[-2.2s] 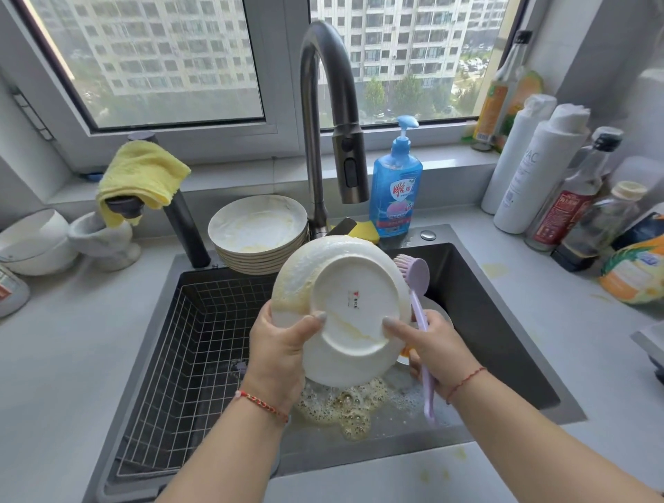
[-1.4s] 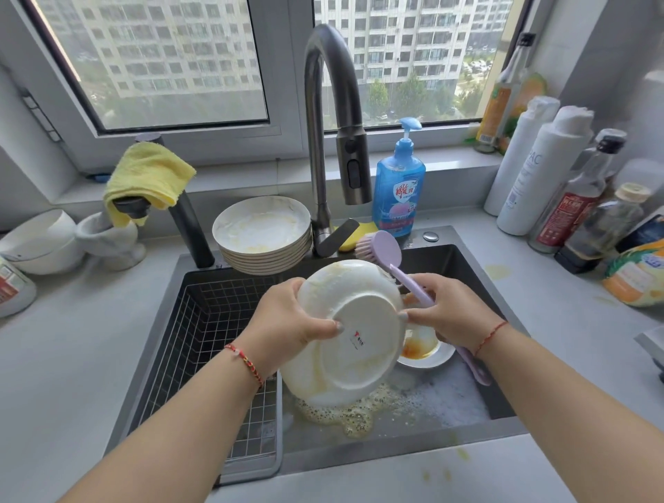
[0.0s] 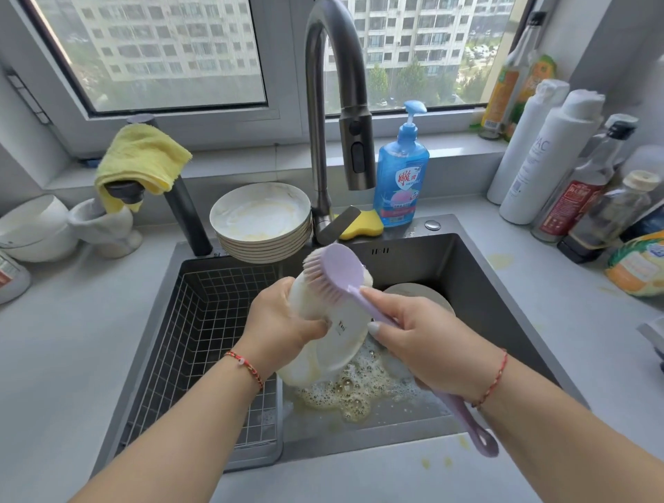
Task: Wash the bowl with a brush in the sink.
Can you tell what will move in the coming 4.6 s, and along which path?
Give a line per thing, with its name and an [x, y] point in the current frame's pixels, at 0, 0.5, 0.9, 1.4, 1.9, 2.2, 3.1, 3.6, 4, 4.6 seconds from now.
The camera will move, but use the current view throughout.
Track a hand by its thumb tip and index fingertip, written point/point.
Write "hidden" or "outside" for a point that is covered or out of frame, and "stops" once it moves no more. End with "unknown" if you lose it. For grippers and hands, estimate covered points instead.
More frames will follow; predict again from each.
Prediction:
purple dish brush: [376, 312] [399, 333] [405, 325] [419, 269] [404, 289] [361, 320] [412, 291] [405, 276] [390, 295] [364, 305]
shallow white bowl: [327, 327] [318, 296] [332, 296] [356, 319] [329, 317] [329, 332] [337, 313] [346, 329] [325, 319] [315, 333]
left hand: [329, 323]/[311, 303] [322, 299]/[297, 277] [333, 304]/[305, 273] [346, 326]/[329, 295] [335, 325]/[319, 308] [330, 332]/[316, 312] [320, 318]/[304, 293] [341, 338]/[320, 305] [326, 326]/[308, 303] [317, 331]/[300, 312]
right hand: [372, 317]/[347, 283] [372, 335]/[381, 338] [365, 326]/[376, 327] [401, 311]/[403, 280] [398, 290]/[379, 284] [356, 329]/[322, 293] [370, 313]/[382, 302] [381, 314]/[388, 282] [387, 298]/[360, 275] [362, 309]/[332, 284]

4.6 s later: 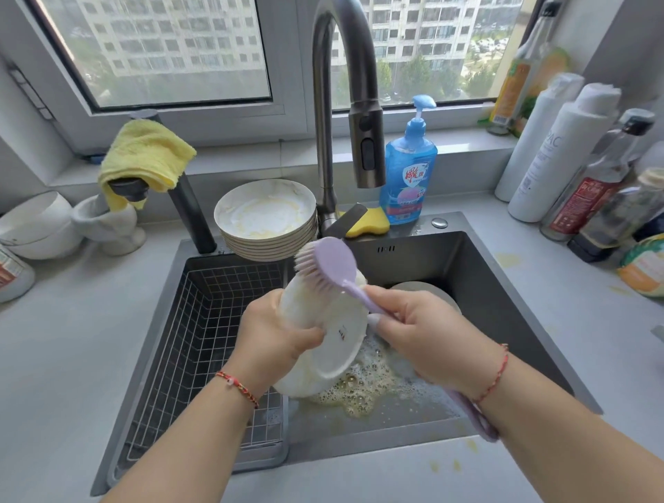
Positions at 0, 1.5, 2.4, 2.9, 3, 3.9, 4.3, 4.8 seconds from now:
purple dish brush: [373, 307] [396, 306] [422, 323] [431, 323] [433, 322] [457, 328] [501, 338] [515, 332]
shallow white bowl: [322, 334] [303, 288] [275, 181] [262, 204] stops
left hand: [324, 332]/[306, 313] [294, 280]/[286, 257] [278, 202]/[255, 188] [263, 248]/[260, 229] [261, 249]/[262, 234] [264, 245]/[280, 232] [361, 327]/[366, 322] [392, 347]/[395, 346]
right hand: [371, 311]/[341, 285] [402, 308]/[378, 265] [423, 328]/[403, 294] [430, 329]/[414, 296] [432, 329]/[414, 294] [458, 336]/[440, 303] [498, 343]/[479, 311] [511, 337]/[501, 307]

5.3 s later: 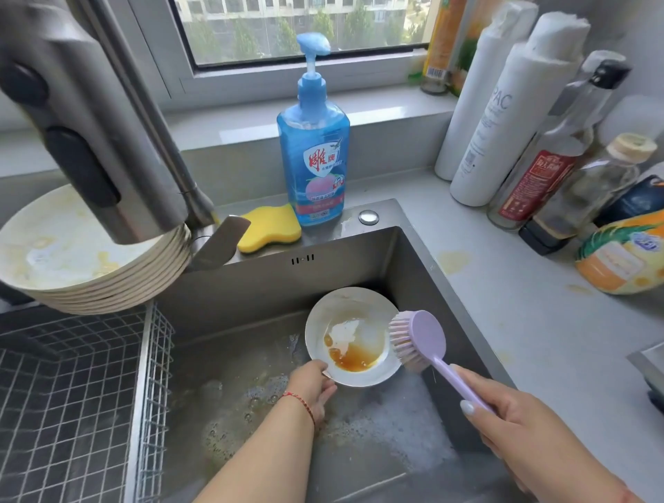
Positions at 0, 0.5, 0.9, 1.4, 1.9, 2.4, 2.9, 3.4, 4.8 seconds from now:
purple dish brush: [463, 388] [466, 394] [414, 405] [298, 467] outside outside [349, 426] outside [280, 391]
shallow white bowl with orange sauce stain: [353, 337] [356, 335] [352, 372] [293, 453] [235, 473] [216, 491] [218, 497] [200, 497] [222, 490]
left hand: [325, 369]/[327, 366] [331, 349]/[335, 348] [298, 360]/[314, 352] [228, 413]/[260, 406] [172, 426]/[204, 399] [144, 426]/[187, 398] [154, 427]/[189, 397] [151, 414]/[178, 391] [154, 403]/[203, 377]
right hand: [458, 397]/[437, 357] [459, 400]/[446, 362] [420, 416]/[383, 392] [301, 468]/[291, 454] outside outside [350, 432]/[334, 406] outside [281, 407]/[252, 352]

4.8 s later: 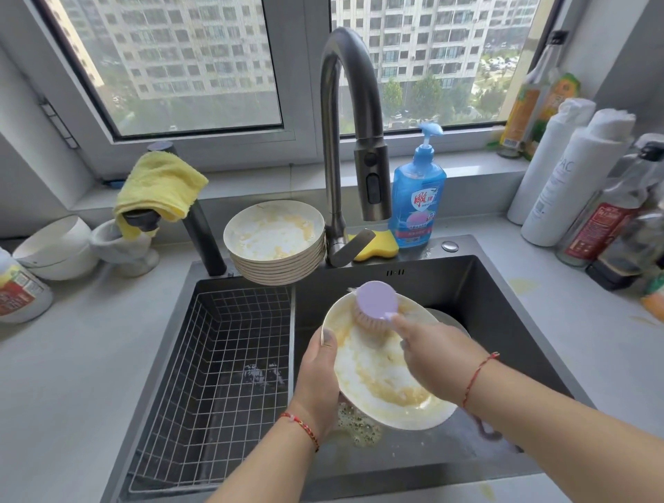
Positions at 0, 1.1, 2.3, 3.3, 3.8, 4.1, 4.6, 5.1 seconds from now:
purple dish brush: [405, 332] [425, 389] [423, 326] [456, 336] [451, 356] [435, 370] [403, 347] [389, 356]
shallow white bowl with orange sauce stain: [386, 361] [364, 342] [362, 336] [374, 345] [387, 350] [367, 353] [350, 356] [343, 366]
left hand: [330, 325]/[352, 320] [321, 315]/[335, 301] [311, 311]/[327, 302] [307, 324]/[331, 321] [379, 397]/[368, 365] [355, 415]/[374, 386] [355, 354]/[335, 336] [344, 360]/[325, 339]
right hand: [408, 338]/[385, 308] [433, 387]/[417, 389] [429, 335]/[405, 312] [424, 339]/[438, 354] [433, 365]/[431, 347] [408, 364]/[410, 361] [403, 354]/[382, 321] [389, 361]/[357, 330]

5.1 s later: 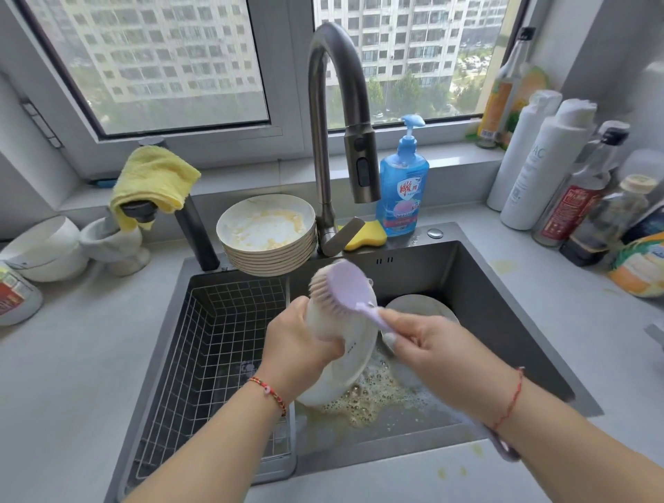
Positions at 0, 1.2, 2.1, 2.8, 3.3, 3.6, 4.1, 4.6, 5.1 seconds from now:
purple dish brush: [384, 325] [428, 311] [393, 325] [387, 323] [413, 352] [421, 330] [415, 299] [424, 311] [374, 332]
shallow white bowl with orange sauce stain: [340, 342] [355, 332] [334, 333] [331, 329] [342, 303] [342, 319] [347, 351] [327, 338] [323, 342]
left hand: [341, 338]/[322, 318] [352, 336]/[318, 309] [335, 334]/[318, 322] [333, 332]/[313, 316] [349, 315]/[315, 287] [342, 329]/[308, 298] [347, 357]/[326, 316] [332, 345]/[310, 325] [326, 338]/[307, 326]
right hand: [384, 330]/[354, 303] [391, 328]/[408, 310] [390, 333]/[372, 297] [381, 331]/[358, 298] [380, 324]/[377, 334] [382, 334]/[395, 325] [383, 334]/[393, 294] [409, 317]/[408, 300] [371, 348]/[348, 308]

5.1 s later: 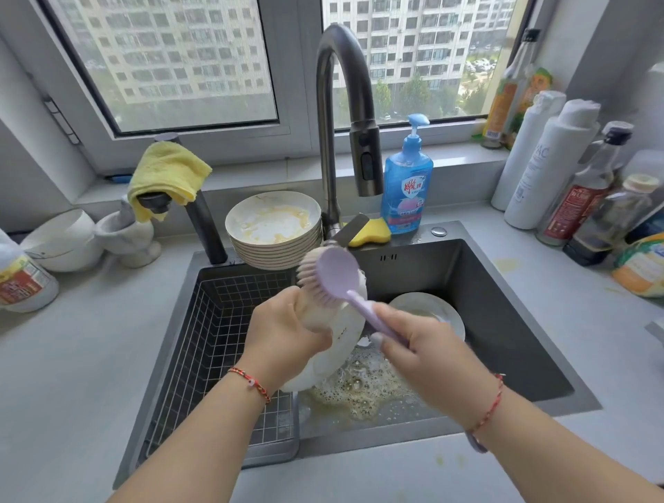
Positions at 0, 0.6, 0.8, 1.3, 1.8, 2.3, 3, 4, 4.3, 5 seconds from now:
purple dish brush: [376, 319] [412, 307] [363, 336] [408, 327] [419, 297] [418, 292] [358, 316] [395, 328] [412, 311] [423, 292]
shallow white bowl with orange sauce stain: [327, 330] [329, 320] [332, 330] [335, 288] [342, 323] [343, 320] [322, 323] [326, 286] [335, 292] [327, 308]
left hand: [330, 326]/[311, 314] [331, 328]/[305, 316] [327, 314]/[311, 296] [336, 299]/[309, 267] [335, 326]/[307, 293] [335, 329]/[321, 291] [322, 323]/[309, 308] [320, 289]/[297, 265] [324, 305]/[302, 273] [326, 316]/[308, 292]
right hand: [373, 335]/[351, 296] [402, 309]/[388, 287] [362, 351]/[332, 318] [382, 312]/[383, 327] [383, 317]/[401, 293] [383, 321]/[399, 289] [355, 329]/[331, 301] [370, 311]/[371, 328] [369, 321]/[386, 309] [404, 304]/[407, 291]

